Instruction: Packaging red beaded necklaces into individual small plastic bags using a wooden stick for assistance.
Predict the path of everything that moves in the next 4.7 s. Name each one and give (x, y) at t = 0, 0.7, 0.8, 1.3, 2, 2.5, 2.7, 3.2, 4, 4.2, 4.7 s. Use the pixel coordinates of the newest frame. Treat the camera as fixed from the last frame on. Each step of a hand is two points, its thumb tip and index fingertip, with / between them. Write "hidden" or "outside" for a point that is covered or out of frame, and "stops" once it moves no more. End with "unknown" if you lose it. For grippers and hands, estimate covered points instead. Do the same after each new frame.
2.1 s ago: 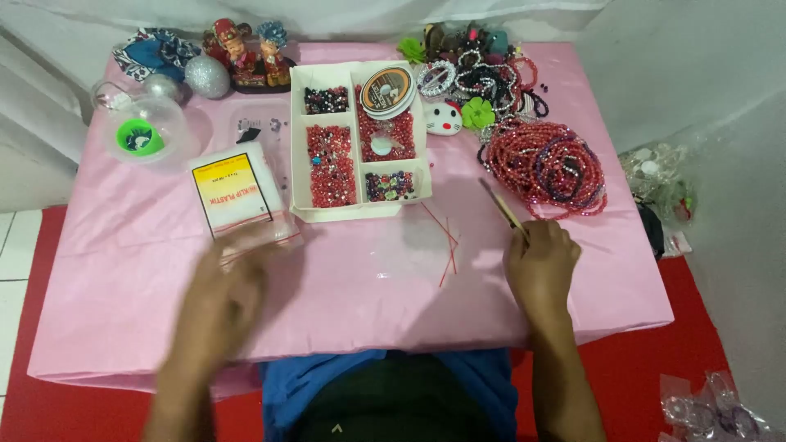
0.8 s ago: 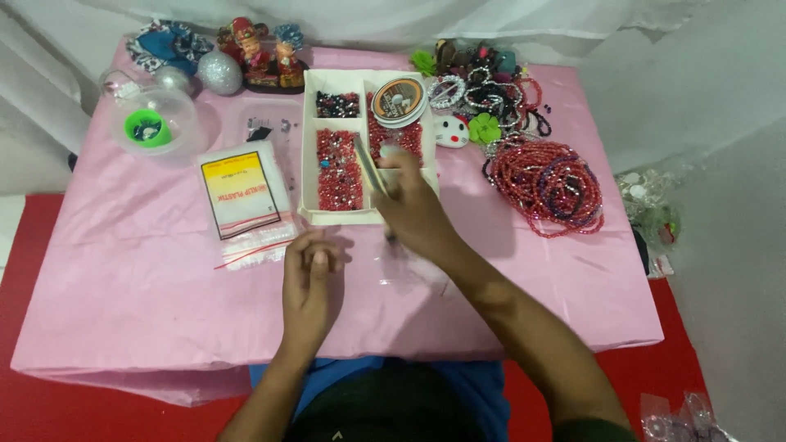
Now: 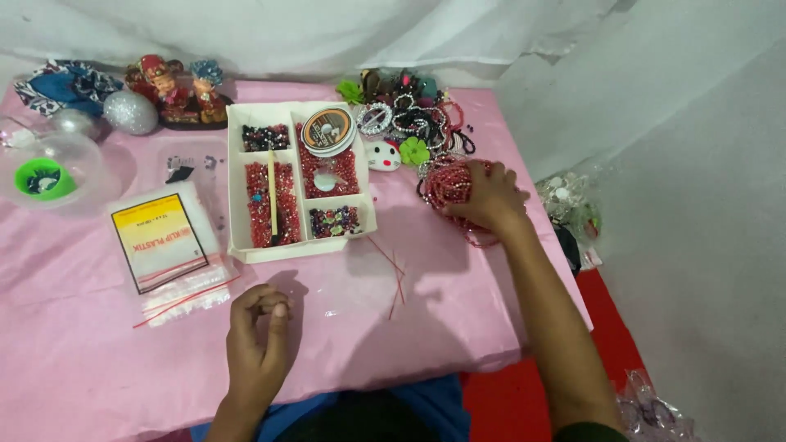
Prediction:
bundle of red beaded necklaces: (464, 194) (457, 256) (470, 255) (542, 186) (459, 234) (486, 213) (526, 184) (527, 188) (537, 191) (552, 176) (522, 177)
left hand: (282, 310)/(271, 288) (287, 310)/(278, 290) (286, 309)/(279, 291) (292, 309)/(290, 296) (298, 310)/(304, 302) stops
right hand: (444, 210)/(469, 165) (474, 280)/(464, 252) (505, 262)/(495, 229) (561, 163)/(565, 131) (445, 283)/(453, 214) (504, 201)/(508, 176) (560, 173)/(559, 144) (554, 161)/(553, 142) (587, 160)/(562, 129) (578, 155)/(560, 129) (573, 113)/(568, 103)

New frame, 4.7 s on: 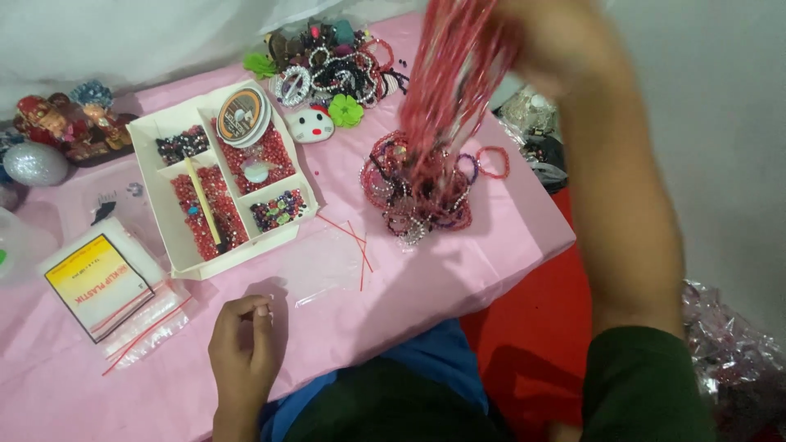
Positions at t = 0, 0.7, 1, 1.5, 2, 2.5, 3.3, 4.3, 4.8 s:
bundle of red beaded necklaces: (442, 104) (407, 187) (425, 181) (475, 107) (455, 133) (431, 180) (427, 187) stops
left hand: (260, 308)/(267, 301) (378, 241)/(378, 230) (399, 231)/(399, 206) (410, 216)/(398, 167) (384, 188)/(386, 181) (377, 196)/(381, 184) (307, 320)/(304, 293) (257, 312)/(254, 302) (262, 309)/(257, 300)
right hand: (477, 11)/(467, 0) (424, 196)/(417, 149) (431, 169)/(415, 127) (522, 35)/(495, 26) (477, 106)/(456, 64) (455, 132)/(447, 121) (453, 170)/(459, 151) unknown

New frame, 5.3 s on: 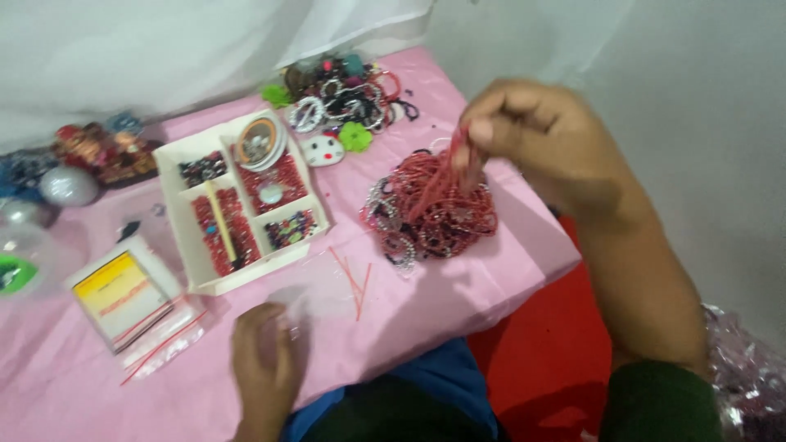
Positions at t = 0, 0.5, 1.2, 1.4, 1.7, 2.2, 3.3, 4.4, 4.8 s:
single red beaded necklace: (447, 174) (325, 297) (309, 341) (314, 336) (313, 337) (282, 354) (298, 351) (313, 317) (398, 262)
small clear zip bag: (317, 292) (317, 292) (317, 292) (317, 292) (317, 292) (317, 292) (317, 292) (317, 292) (333, 288)
left hand: (284, 324)/(282, 309) (259, 336)/(279, 330) (211, 359)/(252, 355) (215, 366)/(255, 337) (236, 363)/(250, 341) (270, 358)/(276, 342) (241, 377)/(255, 349) (253, 338)/(264, 324) (345, 312)/(334, 283)
right hand: (471, 129)/(458, 141) (389, 238)/(371, 238) (387, 290)/(376, 309) (401, 294)/(380, 305) (411, 301)/(379, 302) (313, 403)/(293, 347) (349, 318)/(334, 341) (375, 282)/(357, 283) (422, 257)/(414, 245)

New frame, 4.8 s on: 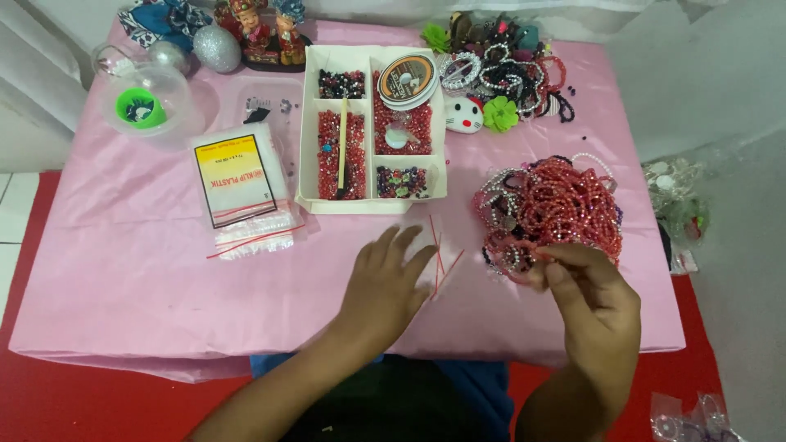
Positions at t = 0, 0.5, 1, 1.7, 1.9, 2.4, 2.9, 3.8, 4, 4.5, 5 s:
single red beaded necklace: (522, 260) (512, 276) (434, 274) (424, 272) hidden hidden hidden (440, 282) (446, 277) (435, 273) (434, 278)
small clear zip bag: (415, 252) (411, 255) (402, 286) (408, 275) (403, 274) (393, 270) (401, 270) (404, 269) (396, 272) (409, 275) (400, 280)
left hand: (426, 281)/(430, 250) (416, 259)/(419, 251) (391, 270)/(404, 274) (409, 283)/(403, 277) (398, 278)/(401, 276) (395, 282)/(384, 299) (373, 278)/(357, 298) (366, 278)/(363, 226) (357, 274)/(344, 237) (379, 279)/(388, 288) (388, 286)/(375, 284)
right hand: (554, 268)/(549, 251) (559, 251)/(576, 229) (434, 293)/(427, 286) (407, 283)/(426, 305) (399, 289)/(410, 299) (400, 283)/(395, 299) (432, 266)/(437, 286) (446, 280)/(452, 281) (442, 275)/(446, 277) (436, 280)/(435, 278) (436, 276)/(439, 284)

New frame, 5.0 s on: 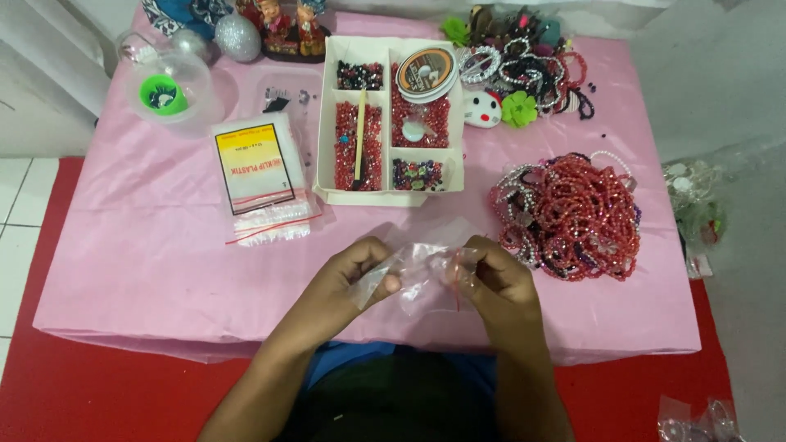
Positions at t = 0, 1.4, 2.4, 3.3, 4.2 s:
single red beaded necklace: (450, 270) (452, 265) (452, 264) (457, 282) (459, 253)
small clear zip bag: (418, 270) (426, 271) (425, 276) (433, 278) (433, 275)
left hand: (403, 277)/(390, 275) (383, 259)/(401, 253) (385, 284)/(368, 293) (452, 332)/(452, 289) (384, 265)/(401, 285)
right hand: (452, 268)/(455, 277) (466, 266)/(456, 272) (476, 268)/(470, 278) (444, 280)/(438, 269) (459, 273)/(470, 279)

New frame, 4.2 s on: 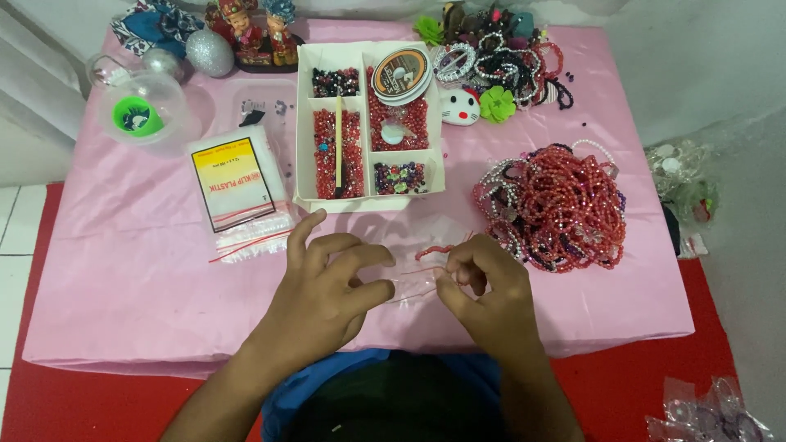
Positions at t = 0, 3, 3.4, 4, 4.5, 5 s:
single red beaded necklace: (440, 255) hidden (435, 198) (416, 225) (429, 241) (430, 233)
small clear zip bag: (415, 280) (429, 245) (422, 233) (411, 223) (413, 228) (420, 232)
left hand: (365, 273)/(383, 293) (471, 261)/(434, 218) (459, 252)/(397, 197) (450, 255)/(389, 192) (451, 259)/(396, 198) (454, 265)/(400, 198)

